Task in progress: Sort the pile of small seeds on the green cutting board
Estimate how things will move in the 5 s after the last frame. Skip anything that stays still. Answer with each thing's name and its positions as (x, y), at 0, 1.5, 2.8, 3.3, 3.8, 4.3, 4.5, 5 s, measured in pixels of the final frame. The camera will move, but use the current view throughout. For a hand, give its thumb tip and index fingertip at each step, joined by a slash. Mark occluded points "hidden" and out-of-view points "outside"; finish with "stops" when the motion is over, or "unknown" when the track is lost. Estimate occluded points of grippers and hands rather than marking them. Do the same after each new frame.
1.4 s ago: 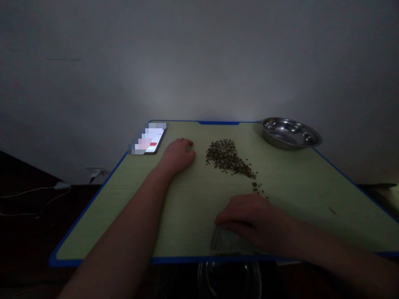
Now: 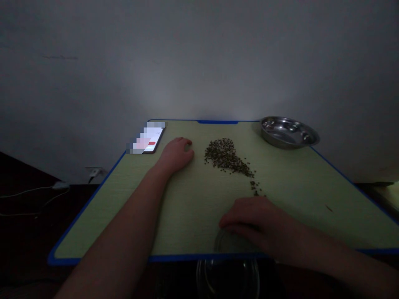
clear plastic scraper: (238, 241) (268, 195) (277, 209) (278, 205) (279, 202) (278, 211) (277, 205) (268, 202)
right hand: (230, 228)/(220, 233) (263, 184)/(254, 183) (274, 196)/(263, 195) (275, 194)/(263, 192) (281, 194)/(268, 192) (276, 198)/(264, 197) (279, 194)/(267, 193) (267, 189)/(255, 188)

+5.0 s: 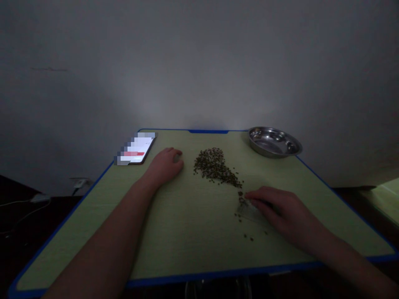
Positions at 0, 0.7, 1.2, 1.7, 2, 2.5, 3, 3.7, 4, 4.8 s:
clear plastic scraper: (255, 214) (252, 222) (249, 231) (255, 221) (276, 246) (245, 239) (234, 245) (228, 257) (226, 260) (205, 254)
right hand: (254, 201)/(243, 199) (253, 209)/(241, 207) (246, 213)/(235, 210) (256, 213)/(245, 212) (276, 227)/(266, 222) (243, 221)/(235, 216) (228, 228)/(218, 225) (222, 242)/(215, 245) (219, 246)/(217, 253) (189, 245)/(196, 237)

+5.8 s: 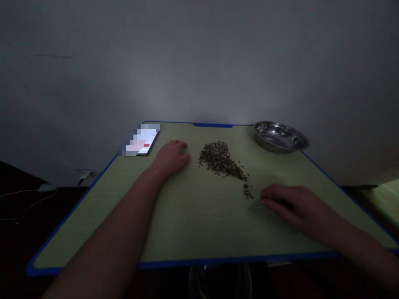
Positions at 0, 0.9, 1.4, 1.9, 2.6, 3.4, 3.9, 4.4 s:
clear plastic scraper: (269, 213) (216, 173) (219, 156) (242, 156) (234, 175) (240, 177) (256, 194) (247, 192)
pile of small seeds: (219, 159) (219, 159) (216, 159) (220, 159) (220, 168) stops
right hand: (263, 203)/(261, 207) (211, 166)/(217, 165) (215, 144)/(220, 146) (237, 147)/(243, 153) (228, 166)/(235, 171) (236, 166)/(243, 172) (251, 186)/(258, 193) (244, 186)/(251, 193)

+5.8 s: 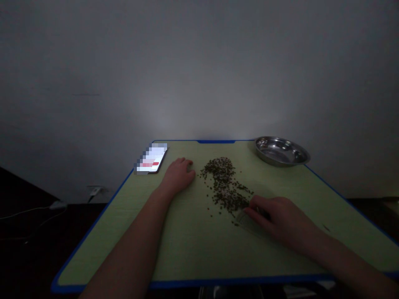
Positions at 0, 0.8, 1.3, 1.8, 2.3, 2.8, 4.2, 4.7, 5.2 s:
clear plastic scraper: (254, 221) (252, 219) (254, 215) (245, 210) (238, 207) (235, 207) (217, 225) (221, 241) (226, 254)
pile of small seeds: (226, 185) (225, 186) (225, 185) (224, 185) (222, 184) (221, 184) (220, 177) (224, 184) (224, 184)
right hand: (248, 210)/(254, 218) (249, 210)/(254, 216) (249, 206)/(254, 211) (240, 203)/(247, 209) (235, 198)/(242, 203) (230, 198)/(237, 202) (202, 217)/(212, 211) (206, 231)/(218, 224) (210, 240)/(222, 236)

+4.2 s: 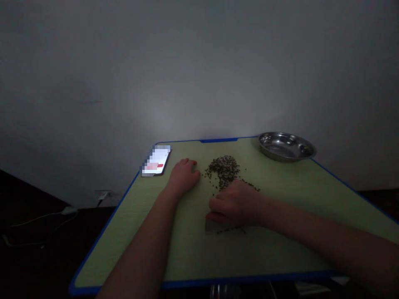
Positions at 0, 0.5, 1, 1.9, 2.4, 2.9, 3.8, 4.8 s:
clear plastic scraper: (224, 223) (230, 240) (236, 252) (243, 265) (242, 263) (242, 265) (245, 263) (248, 264)
pile of small seeds: (225, 175) (230, 182) stops
right hand: (209, 216)/(219, 210) (214, 230)/(226, 223) (219, 239)/(231, 234) (226, 249)/(236, 246) (226, 249)/(236, 248) (226, 248)/(236, 247) (225, 247)/(236, 243) (229, 246)/(239, 244)

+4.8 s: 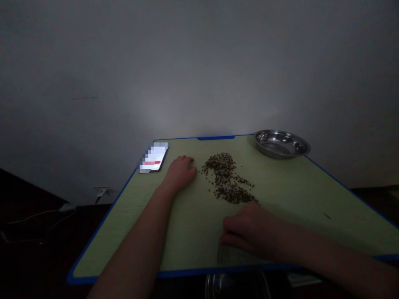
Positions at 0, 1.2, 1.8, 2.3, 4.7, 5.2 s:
clear plastic scraper: (241, 256) (265, 202) (258, 179) (261, 180) (260, 183) (261, 184)
left hand: (193, 167)/(193, 161) (194, 167)/(193, 160) (193, 158)/(191, 149) outside/(248, 295) unknown
right hand: (222, 239)/(232, 238) (254, 190)/(264, 201) (262, 176)/(270, 187) (265, 175)/(273, 186) (265, 180)/(270, 190) (266, 180)/(267, 189)

